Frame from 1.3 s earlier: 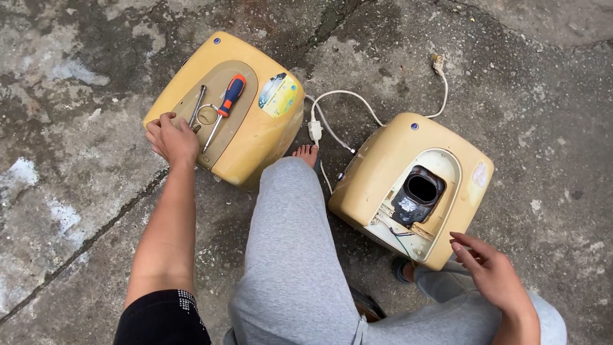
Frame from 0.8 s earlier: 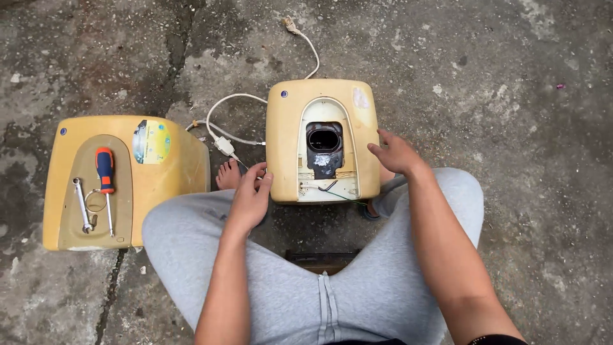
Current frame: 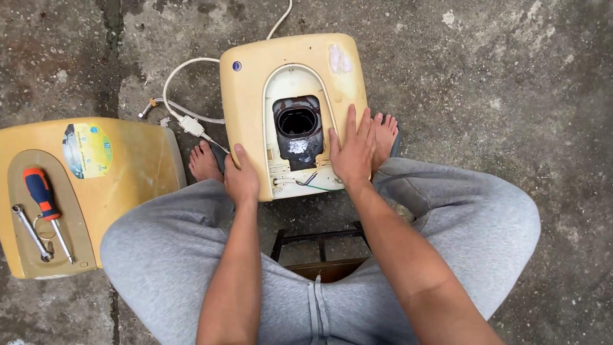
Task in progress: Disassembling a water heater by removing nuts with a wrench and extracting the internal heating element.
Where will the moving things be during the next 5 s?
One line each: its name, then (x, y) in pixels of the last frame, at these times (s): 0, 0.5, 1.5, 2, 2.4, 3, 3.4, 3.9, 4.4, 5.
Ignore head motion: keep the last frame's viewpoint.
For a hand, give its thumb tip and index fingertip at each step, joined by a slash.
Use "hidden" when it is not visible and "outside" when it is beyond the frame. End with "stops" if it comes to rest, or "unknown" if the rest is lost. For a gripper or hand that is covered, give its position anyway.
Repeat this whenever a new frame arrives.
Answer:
yellow water heater with open cavity: (295, 117) (302, 131) (334, 117) (345, 117) (346, 115) (336, 127) (327, 128) (323, 126) (322, 124) (331, 130)
white power cord with inline breaker: (192, 126) (192, 126) (192, 126) (201, 135) (197, 131) (185, 132) (196, 137) (192, 135) (183, 124) (190, 121)
left hand: (234, 145)/(230, 154) (265, 146)/(258, 154) (261, 153)/(267, 146) (259, 173)/(271, 173) (263, 171)/(268, 174) (250, 177)/(255, 179) (263, 176)/(270, 178) (264, 186)/(263, 182) (249, 184)/(252, 182) (267, 181)/(267, 180)
right hand: (330, 131)/(351, 105) (352, 130)/(372, 110) (386, 110)/(407, 96) (390, 106)/(408, 92) (392, 105)/(409, 92) (393, 103)/(412, 90) stops

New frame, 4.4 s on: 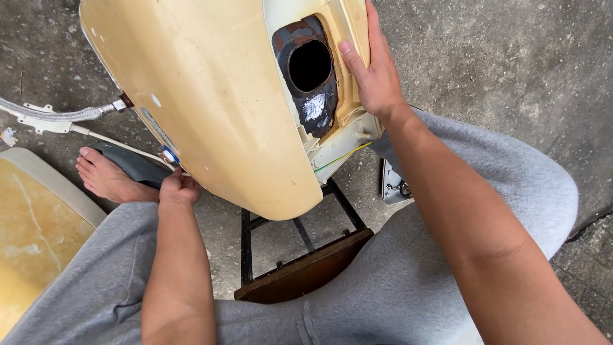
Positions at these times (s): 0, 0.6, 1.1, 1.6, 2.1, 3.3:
yellow water heater with open cavity: (239, 91) (253, 96) (246, 99) (248, 102) (247, 98) (255, 95)
left hand: (182, 174)/(184, 171) (201, 170)/(200, 171) (164, 169)/(173, 168) (186, 169)/(192, 170) (141, 165)/(156, 162) outside/(16, 157)

